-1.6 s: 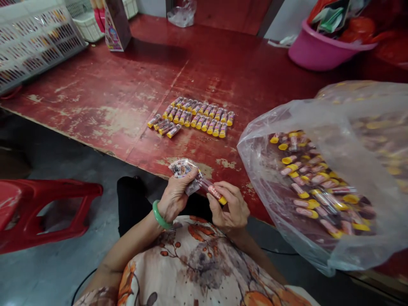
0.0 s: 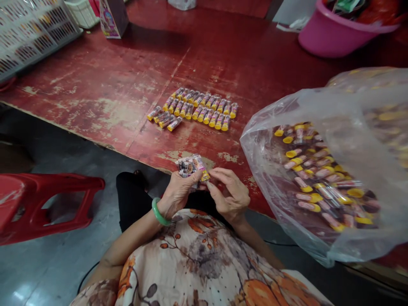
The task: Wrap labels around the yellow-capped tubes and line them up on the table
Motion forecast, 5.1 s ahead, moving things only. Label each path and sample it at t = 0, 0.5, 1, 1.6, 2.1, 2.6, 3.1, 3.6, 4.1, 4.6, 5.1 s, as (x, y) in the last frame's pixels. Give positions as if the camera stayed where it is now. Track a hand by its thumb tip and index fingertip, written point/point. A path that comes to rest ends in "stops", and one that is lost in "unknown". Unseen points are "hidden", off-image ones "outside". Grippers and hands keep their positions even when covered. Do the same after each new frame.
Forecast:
stack of printed labels: (189, 167) (182, 166) (165, 165) (194, 165) (198, 169) (194, 169) (188, 169) (186, 169) (182, 168) (184, 172) (186, 173)
yellow-capped tube: (203, 172) (195, 168) (176, 124) (181, 125) stops
yellow-capped tube: hidden hidden hidden hidden (293, 150) (233, 195) (214, 191) (222, 186) (208, 183) (204, 173) (206, 172)
left hand: (205, 172)/(203, 171) (195, 166)/(195, 170) (177, 165)/(179, 161) (204, 169)/(206, 165) (215, 175)/(209, 172) (207, 171)/(202, 172) (198, 169)/(196, 168) (196, 166)/(195, 168) (198, 171)/(197, 173) (202, 179)/(201, 172) (206, 184)/(203, 178)
right hand: (212, 184)/(210, 175) (198, 167)/(201, 162) (177, 122)/(180, 126) (299, 165)/(291, 159) (294, 150)/(294, 152) (237, 174)/(234, 177) (213, 177)/(212, 179) (219, 190)/(220, 183) (204, 191)/(207, 187) (213, 189)/(210, 179) (213, 188)/(207, 184)

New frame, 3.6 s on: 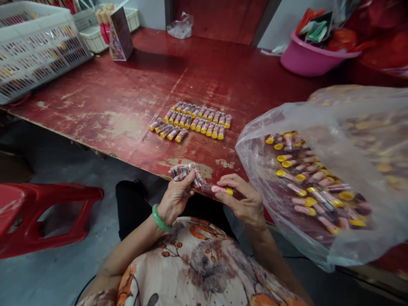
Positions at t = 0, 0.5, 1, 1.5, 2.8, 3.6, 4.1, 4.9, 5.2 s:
stack of printed labels: (186, 174) (182, 173) (184, 176) (186, 178) (177, 170) (179, 171) (192, 172) (178, 172) (178, 174)
yellow-capped tube: (220, 190) (207, 187) (203, 177) (205, 177) (195, 164) (185, 136) stops
yellow-capped tube: hidden hidden hidden hidden hidden hidden (281, 172) (213, 194) (209, 195)
left hand: (195, 171)/(195, 173) (197, 176)/(196, 178) (201, 182)/(200, 176) (205, 186)/(202, 182) (191, 174)/(189, 169) (194, 174)/(193, 172) (205, 175)/(200, 171) (188, 172)/(187, 169) (189, 173)/(188, 173)
right hand: (217, 193)/(218, 186) (203, 195)/(206, 189) (211, 191)/(208, 182) (212, 191)/(205, 186) (191, 166)/(195, 159) (268, 159)/(265, 159) (270, 170)/(267, 162) (218, 192)/(216, 189) (213, 200)/(214, 193)

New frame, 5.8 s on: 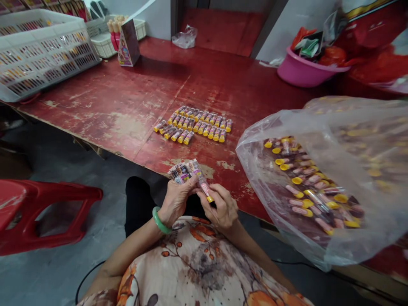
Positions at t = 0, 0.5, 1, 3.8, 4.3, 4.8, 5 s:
stack of printed labels: (183, 172) (187, 176) (187, 176) (178, 168) (188, 181) (172, 199) (175, 201)
yellow-capped tube: (204, 186) (204, 177) (203, 177) (194, 141) stops
left hand: (198, 175)/(196, 176) (204, 182)/(203, 177) (206, 185)/(204, 180) (181, 168)/(189, 170) (188, 176)/(207, 174) (181, 209)/(188, 192) (181, 200)/(188, 191)
right hand: (202, 195)/(203, 191) (213, 190)/(212, 179) (212, 188)/(207, 183) unknown

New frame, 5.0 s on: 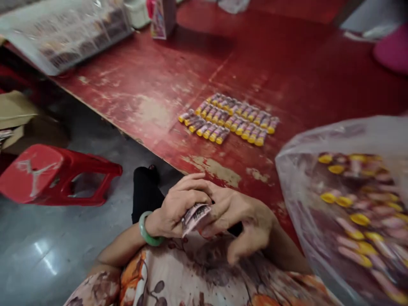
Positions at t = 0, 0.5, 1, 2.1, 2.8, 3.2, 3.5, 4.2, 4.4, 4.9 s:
stack of printed labels: (196, 218) (198, 208) (215, 216) (175, 168) (184, 179) (179, 174) (179, 172) (182, 178) (183, 179) (185, 182)
yellow-capped tube: hidden hidden hidden (357, 220) (207, 200) (215, 193) (212, 195) (202, 194) (203, 197) (202, 186)
left hand: (204, 221)/(213, 209) (208, 204)/(216, 200) (224, 222)/(230, 202) (184, 167)/(181, 167) (192, 184)/(191, 180) (188, 176)/(188, 173) (190, 172)/(188, 172) (194, 184)/(192, 179) (197, 189)/(194, 183) (201, 193)/(200, 183)
right hand: (234, 275)/(203, 245) (217, 229)/(209, 217) (210, 202)/(210, 201) (276, 207)/(279, 220) (193, 191)/(197, 191) (213, 185)/(209, 188) (209, 200)/(206, 190) (197, 203)/(199, 195) (198, 199)/(199, 192) (211, 203)/(209, 194)

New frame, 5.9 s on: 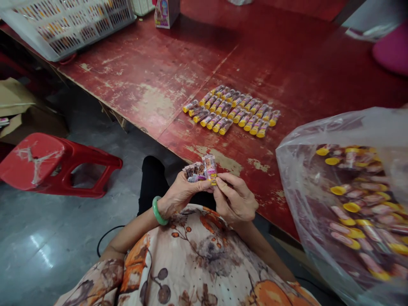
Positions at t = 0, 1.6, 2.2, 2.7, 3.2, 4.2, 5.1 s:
stack of printed labels: (196, 172) (214, 165) (203, 163) (194, 161) (196, 163) (201, 166) (204, 166)
yellow-capped tube: (211, 170) (239, 130) stops
yellow-capped tube: hidden hidden (217, 186) (227, 184) (221, 183) (213, 172) (214, 172)
left hand: (214, 184)/(210, 172) (226, 168)/(223, 167) (215, 166)/(214, 163) (206, 161)/(204, 163) (210, 163)/(207, 163) (215, 171)/(214, 169) (218, 172)/(218, 172)

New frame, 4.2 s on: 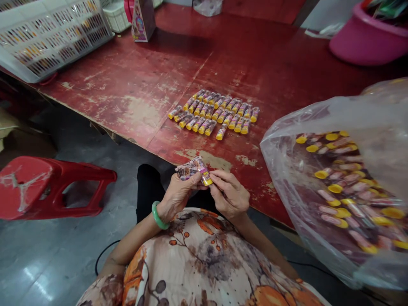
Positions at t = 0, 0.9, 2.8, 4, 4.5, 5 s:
stack of printed labels: (189, 170) (192, 170) (202, 174) (190, 175) (186, 174) (187, 171)
yellow-capped tube: (204, 173) (204, 173) (227, 134) stops
yellow-capped tube: hidden hidden (286, 172) (221, 187) (212, 186) (209, 184)
left hand: (203, 174)/(202, 171) (206, 174)/(207, 174) (216, 179)/(210, 175) (198, 171)/(196, 172) stops
right hand: (213, 185)/(208, 177) (212, 183)/(210, 174) (289, 168)/(279, 165) (229, 191)/(226, 184) (215, 196)/(220, 190) (209, 196)/(212, 190)

